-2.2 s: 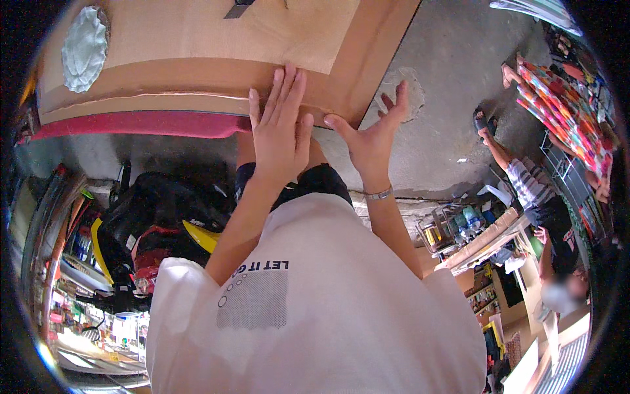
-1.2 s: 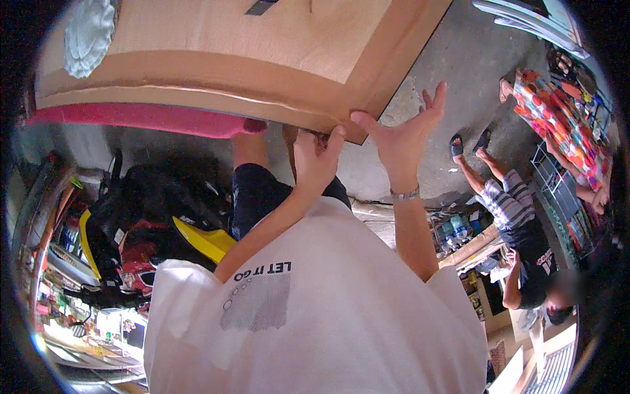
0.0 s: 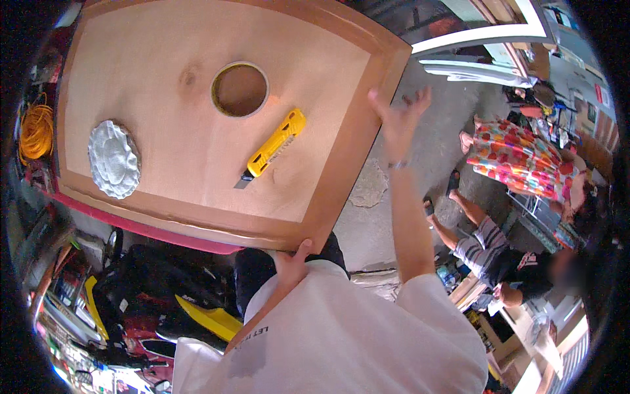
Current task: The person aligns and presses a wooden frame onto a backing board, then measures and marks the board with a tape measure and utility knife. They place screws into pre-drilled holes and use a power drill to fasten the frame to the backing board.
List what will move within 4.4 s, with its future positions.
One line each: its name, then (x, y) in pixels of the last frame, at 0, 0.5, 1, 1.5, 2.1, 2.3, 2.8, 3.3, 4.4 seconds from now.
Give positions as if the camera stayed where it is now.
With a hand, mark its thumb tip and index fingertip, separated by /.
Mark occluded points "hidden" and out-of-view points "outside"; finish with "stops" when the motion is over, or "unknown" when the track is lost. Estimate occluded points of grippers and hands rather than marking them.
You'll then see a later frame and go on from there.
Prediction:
left hand: (309, 241)/(300, 234) (297, 250)/(288, 249) (295, 249)/(291, 250) (296, 249)/(288, 248) (300, 247)/(291, 246) (299, 247)/(289, 246) (304, 246)/(292, 244) (297, 248)/(287, 244) (302, 246)/(293, 245)
right hand: (375, 89)/(430, 87) (387, 46)/(433, 26) (385, 59)/(428, 46) (374, 86)/(409, 72) (380, 58)/(436, 30) (372, 47)/(427, 16) (372, 43)/(375, 34) (368, 49)/(378, 29) (387, 58)/(431, 55)

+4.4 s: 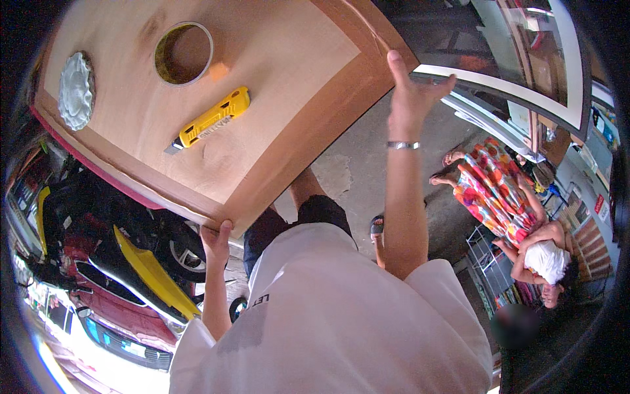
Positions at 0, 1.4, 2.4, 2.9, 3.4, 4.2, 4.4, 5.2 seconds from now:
left hand: (229, 223)/(223, 217) (231, 220)/(223, 211) (231, 221)/(225, 214) (232, 220)/(226, 213) (214, 225)/(232, 217) (233, 217)/(236, 209) (233, 210)/(238, 201) (235, 212)/(235, 211)
right hand: (385, 61)/(442, 79) (375, 86)/(423, 85) (395, 41)/(423, 7) (404, 55)/(432, 28) (363, 98)/(392, 92) (297, 151)/(350, 134) (264, 185)/(318, 152) (319, 117)/(380, 91)

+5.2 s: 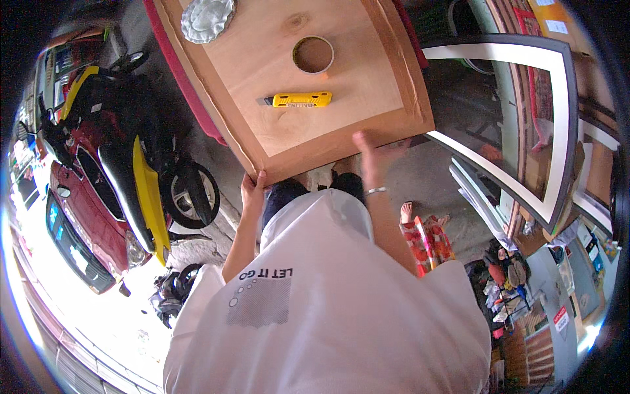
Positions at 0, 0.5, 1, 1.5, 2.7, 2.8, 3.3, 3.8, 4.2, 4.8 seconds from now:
wooden picture frame with taped plywood backing: (290, 61) (281, 37) (290, 28) (254, 59) (221, 76) (225, 66) (226, 25) outside stops
left hand: (263, 171)/(261, 171) (261, 170)/(264, 168) (252, 171)/(281, 156) (265, 179)/(280, 162) (184, 191)/(200, 187) (173, 175)/(189, 173) (146, 99)/(158, 107) (229, 39)/(221, 29) (362, 21)/outside (393, 38)/(375, 7)
right hand: (359, 133)/(404, 137) (336, 146)/(356, 137) (433, 102)/(433, 105) (364, 153)/(368, 155) outside outside (382, 5)/outside outside outside outside

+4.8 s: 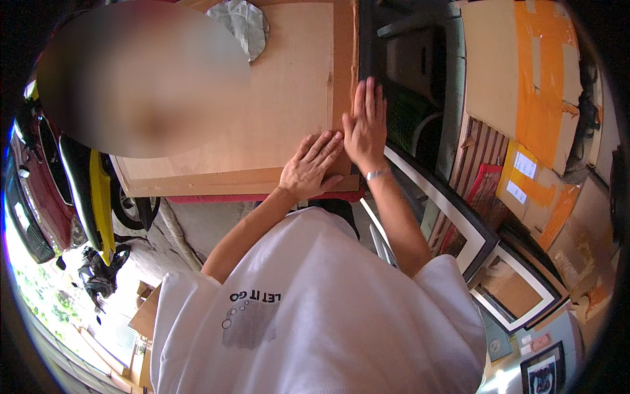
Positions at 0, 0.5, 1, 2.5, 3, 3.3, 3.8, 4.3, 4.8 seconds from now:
left hand: (341, 179)/(341, 142) (343, 177)/(344, 140) (338, 163)/(343, 137) (347, 177)/(346, 141) (347, 177)/(346, 141) unknown
right hand: (343, 113)/(362, 85) outside (346, 169)/(356, 141) outside outside outside outside (335, 34)/(394, 3) (342, 127)/(393, 96)

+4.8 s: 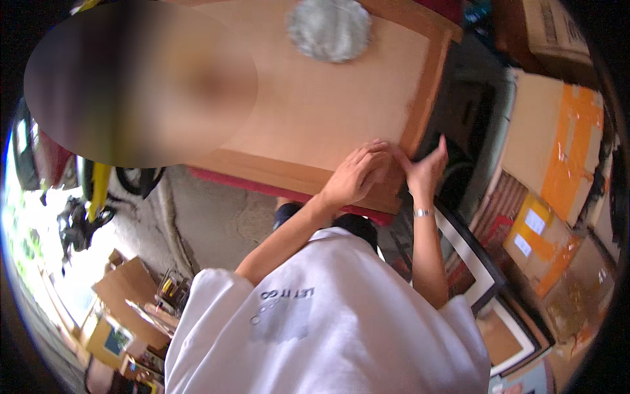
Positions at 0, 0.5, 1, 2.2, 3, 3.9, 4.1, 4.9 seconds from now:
roll of brown tape: hidden (198, 76) (296, 184) (383, 250) (394, 223) (391, 213) (390, 217) (361, 246)
left hand: (376, 170)/(381, 150) (202, 99)/(200, 92) (240, 184)/(269, 180) (398, 256)/(401, 242) (446, 19)/(435, 11) (438, 9)/outside (447, 36)/(457, 24) (437, 8)/(447, 7)
right hand: (393, 149)/(444, 135) (419, 171)/(426, 161) (316, 231)/(365, 178) (374, 267)/(391, 258) (389, 220)/(392, 220) (387, 210)/(391, 210) (388, 205)/(389, 209) (361, 238)/(360, 246)

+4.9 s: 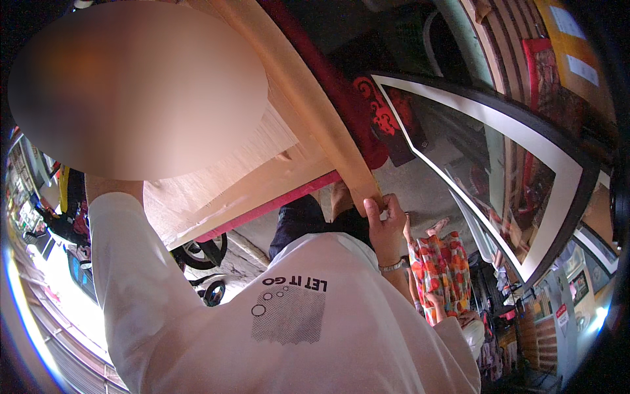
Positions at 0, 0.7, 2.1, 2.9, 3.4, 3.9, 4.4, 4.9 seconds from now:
roll of brown tape: (376, 207) (370, 189) (370, 189) (370, 189) (370, 189) hidden hidden hidden
left hand: outside (261, 23)/outside (413, 156)/(363, 133) (414, 154)/(369, 134) (389, 156)/(346, 137) (358, 145)/(297, 147) unknown
right hand: (366, 200)/(377, 207) (392, 173)/(393, 169) outside outside outside outside outside outside

